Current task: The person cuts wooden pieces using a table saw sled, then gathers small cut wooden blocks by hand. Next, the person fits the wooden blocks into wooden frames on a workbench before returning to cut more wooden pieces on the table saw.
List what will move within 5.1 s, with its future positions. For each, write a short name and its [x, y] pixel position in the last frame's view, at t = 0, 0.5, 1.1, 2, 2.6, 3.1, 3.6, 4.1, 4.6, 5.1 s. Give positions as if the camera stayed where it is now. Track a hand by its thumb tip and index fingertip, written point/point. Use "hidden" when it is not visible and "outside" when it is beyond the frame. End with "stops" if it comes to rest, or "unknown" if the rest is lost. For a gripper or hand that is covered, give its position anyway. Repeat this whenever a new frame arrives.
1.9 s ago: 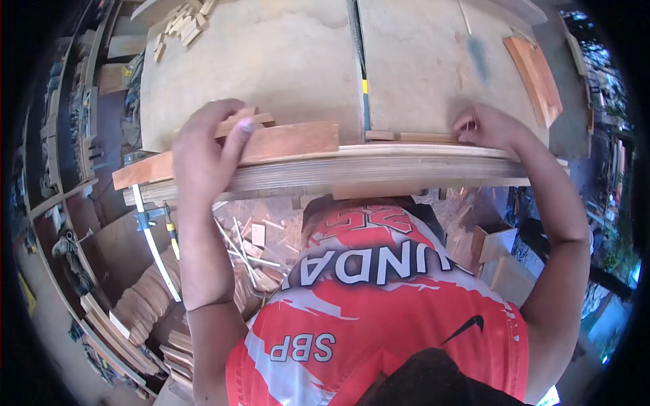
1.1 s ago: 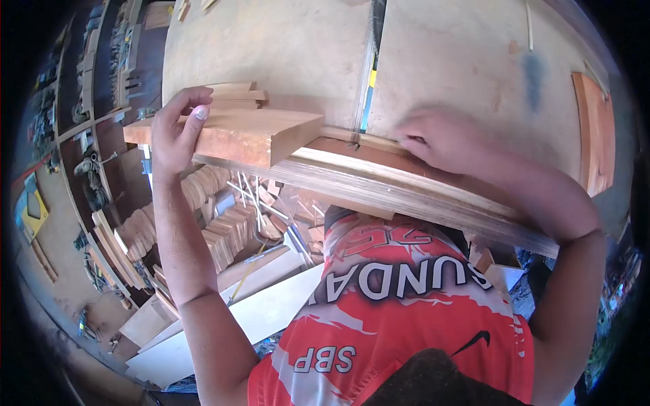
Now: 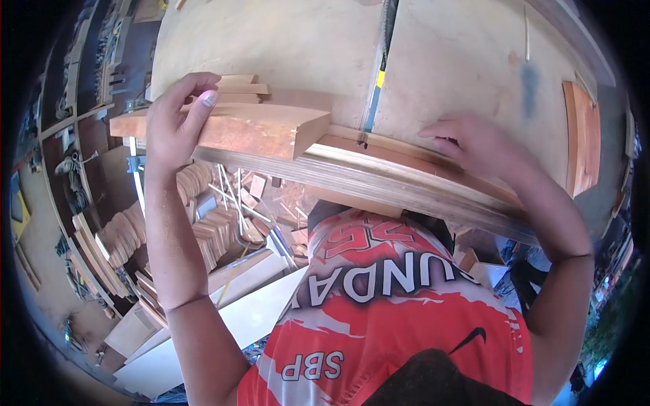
thin pale wooden strip: [394, 145] [376, 139] [412, 132] [437, 109] [388, 143] [389, 144] [419, 152] [388, 144] [381, 143] [405, 152]
left hand: [206, 90]/[211, 78] [213, 93]/[211, 77] [209, 94]/[211, 77] [203, 86]/[210, 77] [205, 87]/[211, 77] [205, 85]/[210, 77] [199, 87]/[210, 80] [209, 85]/[212, 79] [206, 86]/[209, 81] [426, 198]/[421, 166]
right hand: [439, 142]/[428, 134] [380, 127]/[377, 123] [433, 144]/[439, 135] [476, 117]/[475, 97] [441, 159]/[442, 157] [434, 153]/[436, 152] [461, 145]/[459, 142] [430, 155]/[434, 153] stops

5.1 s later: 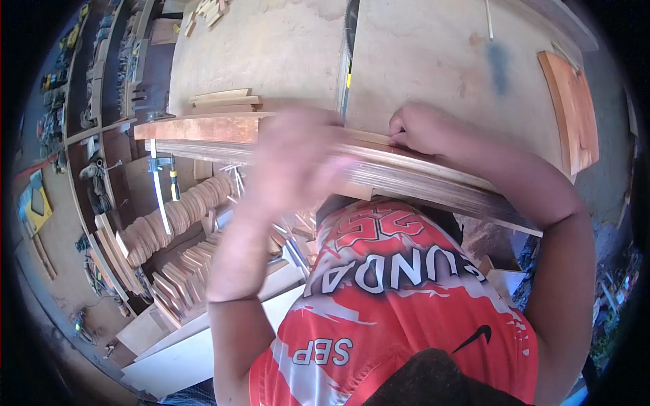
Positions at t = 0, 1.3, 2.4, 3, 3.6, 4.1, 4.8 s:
thin pale wooden strip: [366, 137] [412, 153] [340, 133] hidden hidden hidden hidden
wide reddish wooden board: [570, 111] [522, 118] [422, 102] [427, 102] [427, 101] [420, 102] [424, 88]
left hand: [350, 156]/[343, 131] [413, 182]/[383, 145] [409, 184]/[383, 153] [366, 159]/[332, 135] [366, 157]/[337, 134] [369, 159]/[341, 131] [301, 170]/[303, 172]
right hand: [396, 141]/[400, 139] [542, 125]/[555, 100] [447, 86]/[457, 58] [451, 89]/[458, 57] [461, 82]/[470, 64] [440, 94]/[460, 59] [436, 91]/[449, 47]

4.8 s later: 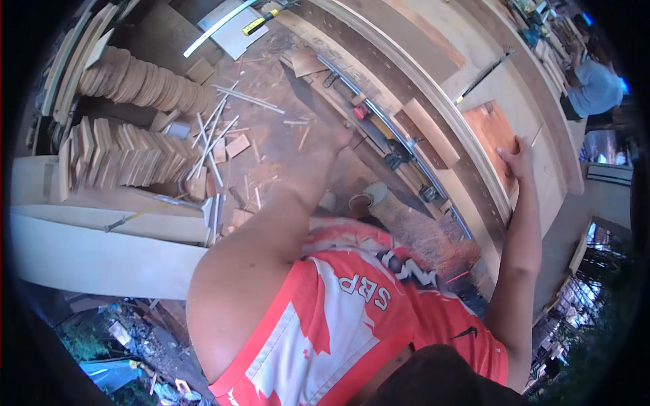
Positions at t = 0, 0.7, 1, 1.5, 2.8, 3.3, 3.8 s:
plywood table saw sled: [469, 71] [469, 71] [481, 92] [486, 91] [474, 79] stops
wide reddish wooden board: [493, 140] [494, 141] [497, 144] [498, 144] [496, 142] [492, 146] [503, 152]
left hand: [356, 123]/[351, 127] [365, 116]/[370, 120] [506, 192]/[501, 189] [510, 194]/[499, 186] [360, 141]/[361, 147] [304, 99]/[303, 100] outside
right hand: [497, 147]/[514, 133] [498, 153]/[518, 139] [500, 155]/[520, 143] [499, 157]/[521, 146] [499, 158]/[517, 145] [504, 157]/[517, 145] [521, 151]/[522, 152]

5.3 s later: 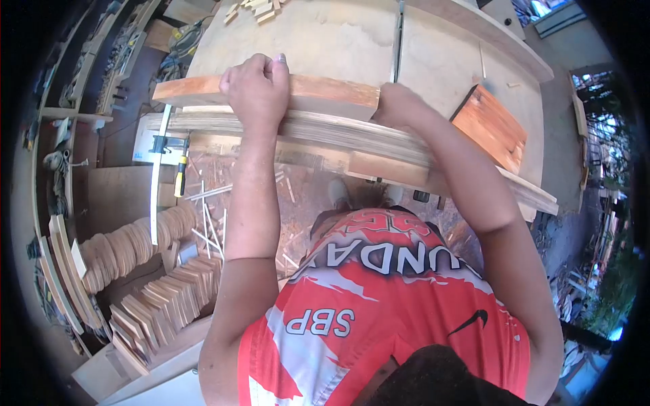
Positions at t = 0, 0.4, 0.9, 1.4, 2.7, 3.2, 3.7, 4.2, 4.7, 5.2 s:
plywood table saw sled: [376, 63] [338, 51] stops
small pale wooden block: hidden [418, 123] [408, 120] [413, 131] [256, 13] [252, 9] [251, 10] [246, 16] [244, 17] [237, 8]
left hand: [281, 57]/[272, 69] [303, 70]/[295, 72] [394, 140]/[402, 104] [392, 135]/[395, 111] [256, 15]/[256, 13] [253, 9]/[254, 9] [246, 14]/[248, 11] [239, 18]/[239, 15] [239, 18]/[241, 13] [234, 12]/[230, 9]
right hand: [374, 112]/[382, 107] [426, 112]/[422, 120] [425, 100]/[416, 120] [424, 102]/[419, 129] [447, 118]/[451, 125] [449, 125]/[451, 131] [449, 124]/[451, 131] [448, 121]/[450, 127] stops

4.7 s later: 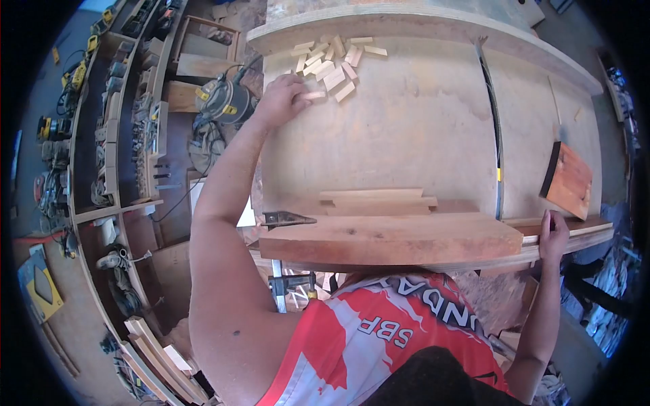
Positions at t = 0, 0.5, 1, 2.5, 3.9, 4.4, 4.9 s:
small pale wooden block: [313, 95] [299, 84] [297, 102] [286, 112] hidden hidden hidden
left hand: [305, 96]/[304, 88] [296, 90]/[287, 84] [294, 104]/[285, 103] [291, 126]/[285, 96] outside unknown

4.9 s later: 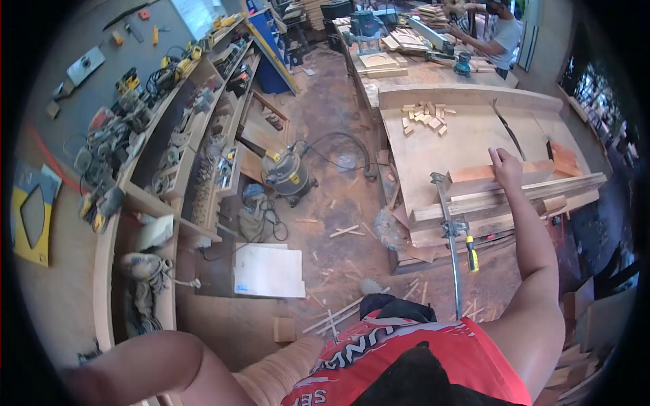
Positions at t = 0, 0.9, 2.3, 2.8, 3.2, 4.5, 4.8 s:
small pale wooden block: hidden hidden [392, 46] [392, 46] [392, 47] [359, 59] [366, 63]

